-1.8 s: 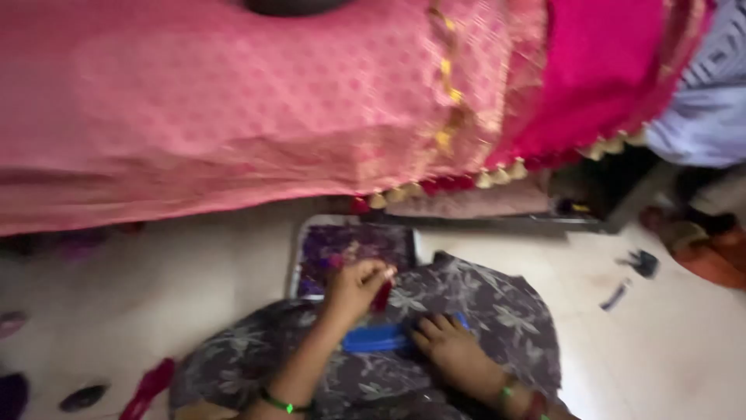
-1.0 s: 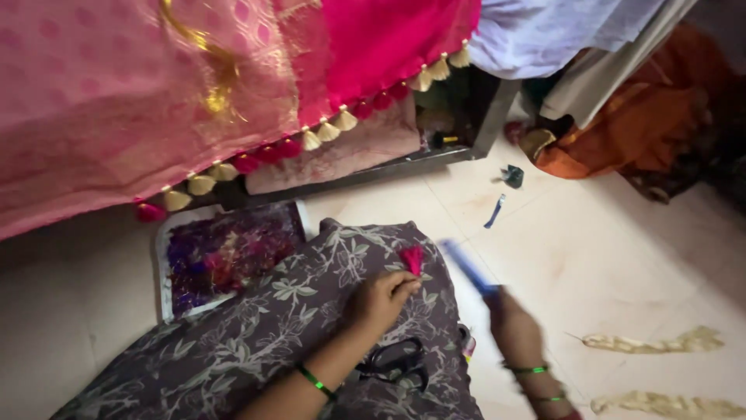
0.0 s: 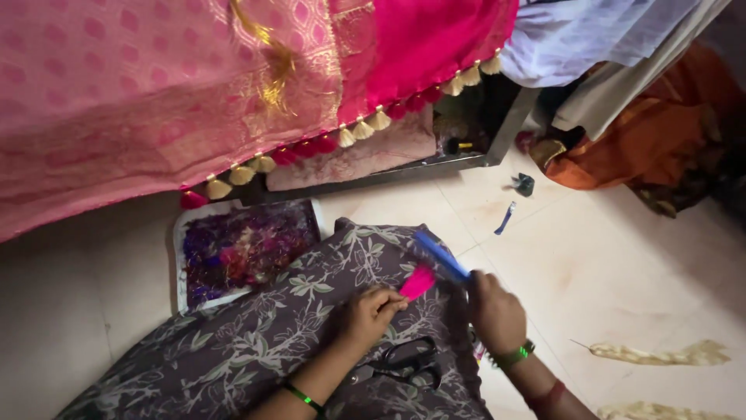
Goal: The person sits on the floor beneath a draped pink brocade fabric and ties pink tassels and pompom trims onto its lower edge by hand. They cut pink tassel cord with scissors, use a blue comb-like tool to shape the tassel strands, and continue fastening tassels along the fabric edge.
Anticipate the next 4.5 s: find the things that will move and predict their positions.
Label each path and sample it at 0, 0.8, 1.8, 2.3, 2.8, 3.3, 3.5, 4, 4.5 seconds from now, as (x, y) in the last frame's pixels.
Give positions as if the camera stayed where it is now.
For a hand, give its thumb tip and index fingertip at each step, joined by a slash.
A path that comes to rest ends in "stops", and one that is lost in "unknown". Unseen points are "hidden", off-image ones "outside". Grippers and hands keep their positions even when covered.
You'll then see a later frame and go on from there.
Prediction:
blue plastic comb: (450, 264) hidden (307, 352) stops
pink thread tassel: (417, 282) hidden (298, 266) (270, 271) (264, 266) (262, 266) (266, 260) (229, 267) (208, 258)
left hand: (400, 302)/(401, 299) (322, 293)/(316, 288) (220, 229)/(216, 217) (215, 241)/(216, 229) (216, 242)/(217, 230) (215, 240)/(219, 228) (216, 241)/(223, 229) (199, 228)/(223, 242) (199, 224)/(226, 228)
right hand: (466, 292)/(470, 286) (418, 289)/(418, 272) (293, 238)/(294, 237) (274, 245)/(261, 239) (274, 239)/(257, 233) (277, 239)/(260, 233) (277, 237)/(262, 233) (235, 253)/(234, 242) (191, 238)/(180, 222)

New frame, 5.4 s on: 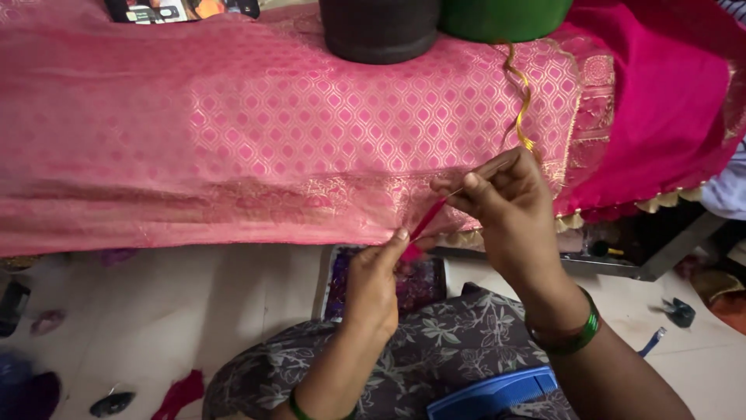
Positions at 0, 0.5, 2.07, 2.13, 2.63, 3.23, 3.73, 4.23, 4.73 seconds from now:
blue plastic comb: (493, 393) (493, 393) hidden hidden (482, 282) (477, 307) (483, 288) (461, 340) hidden
pink thread tassel: (422, 229) (420, 252) (402, 265) (401, 267) (404, 266) (402, 278) (401, 271) (399, 271) (406, 265)
left hand: (401, 236)/(417, 241) (400, 256)/(404, 247) (402, 248)/(404, 234) (401, 246)/(403, 235) (404, 252)/(407, 261) (404, 253)/(406, 263) (401, 250)/(404, 258) (401, 248)/(404, 244) (404, 269)/(413, 272)
right hand: (471, 175)/(480, 172) (464, 238)/(463, 233) unknown

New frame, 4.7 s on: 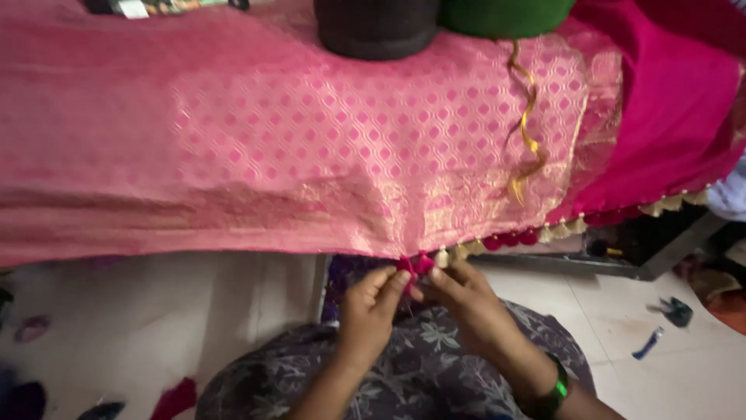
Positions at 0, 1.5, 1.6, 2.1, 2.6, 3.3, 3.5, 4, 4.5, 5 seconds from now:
short gold thread: hidden hidden hidden (512, 188) (425, 308) (426, 293) (427, 301) (427, 321) (406, 312) (421, 269)
left hand: (404, 276)/(413, 279) (402, 269)/(412, 264) (400, 267)/(409, 262) (405, 264)/(406, 261) (407, 263)/(417, 263) (410, 263)/(418, 268) (414, 266)/(420, 280) (401, 262)/(411, 264) (397, 260)/(407, 262) (398, 264)/(405, 272)
right hand: (429, 279)/(419, 277) (442, 286)/(444, 283) (487, 257)/(487, 253) (506, 198)/(512, 198) (452, 312)/(447, 304) (462, 315)/(451, 292) (406, 331)/(385, 283) (457, 349)/(444, 301) (479, 335)/(470, 306) (454, 288)/(446, 272)

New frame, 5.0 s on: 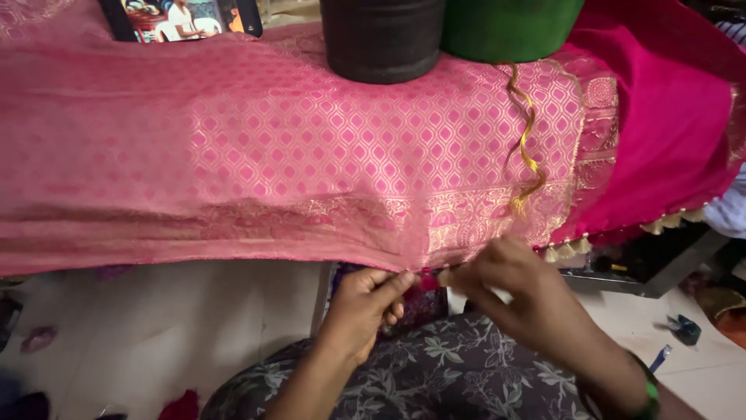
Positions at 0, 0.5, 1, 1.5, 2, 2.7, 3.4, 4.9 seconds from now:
pink thread tassel: (414, 285) hidden hidden hidden (400, 289) (394, 287) (378, 289) (380, 286)
left hand: (405, 276)/(412, 284) (407, 287)/(414, 286) (382, 280)/(378, 269) (396, 282)/(399, 278) (396, 287)/(401, 288) (394, 284)/(397, 284) (389, 286)/(388, 284) (392, 284)/(388, 279)
right hand: (463, 301)/(454, 284) (408, 293)/(394, 276) (382, 263)/(368, 253) (404, 285)/(397, 263) (422, 293)/(417, 281) (408, 275)/(409, 264) (424, 317)/(400, 298) (430, 300)/(413, 291)

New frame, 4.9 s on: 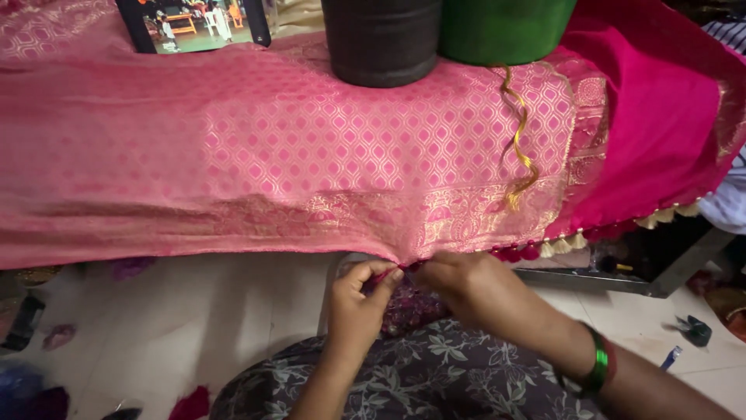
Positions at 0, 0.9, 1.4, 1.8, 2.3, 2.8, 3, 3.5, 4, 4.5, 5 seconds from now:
pink thread tassel: (387, 275) (390, 276) (403, 275) stops
left hand: (399, 274)/(395, 269) (404, 273)/(405, 268) (408, 277)/(395, 275) (402, 269)/(401, 281) (401, 278)/(394, 278) (411, 281)/(406, 273) (409, 286)/(411, 277) (392, 278)/(388, 278) (398, 281)/(398, 280) (406, 292)/(405, 287) (387, 278)/(397, 256)
right hand: (436, 288)/(420, 279) (414, 269)/(413, 258) (417, 265)/(413, 271) (418, 267)/(418, 275) (411, 270)/(410, 275) (430, 291)/(425, 280) (432, 280)/(423, 271) (408, 285)/(395, 263) (411, 281)/(408, 266) (415, 262)/(415, 252) (415, 275)/(416, 271)

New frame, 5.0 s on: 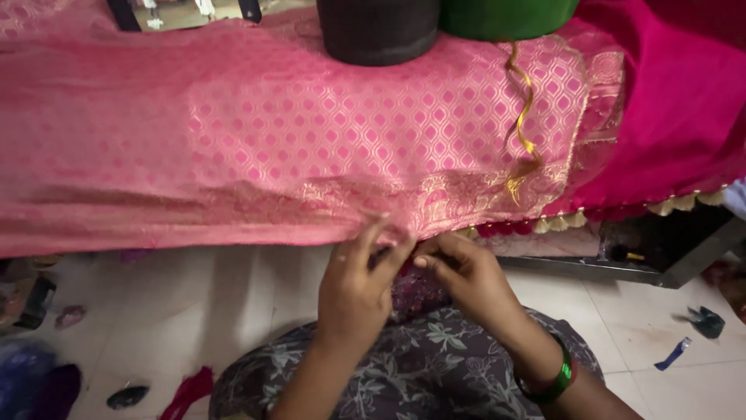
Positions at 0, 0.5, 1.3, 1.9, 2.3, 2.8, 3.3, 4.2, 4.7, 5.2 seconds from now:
short gold thread: hidden (403, 253) (409, 250) (409, 256) (409, 260) (409, 265) (394, 256) (401, 271) (396, 249) (396, 251)
left hand: (390, 268)/(400, 245) (381, 270)/(385, 258) (390, 254)/(387, 258) (398, 261)/(394, 262) (389, 264)/(382, 259) (405, 274)/(402, 269) (378, 252)/(376, 255) (396, 284)/(395, 283) (390, 263)/(388, 261) (385, 258)/(380, 265)
right hand: (419, 265)/(420, 261) (427, 260)/(424, 251) (435, 271)/(420, 257) (414, 261)/(409, 233) (412, 270)/(399, 250) (418, 270)/(413, 257) (426, 264)/(425, 260) (511, 395)/(503, 380) unknown

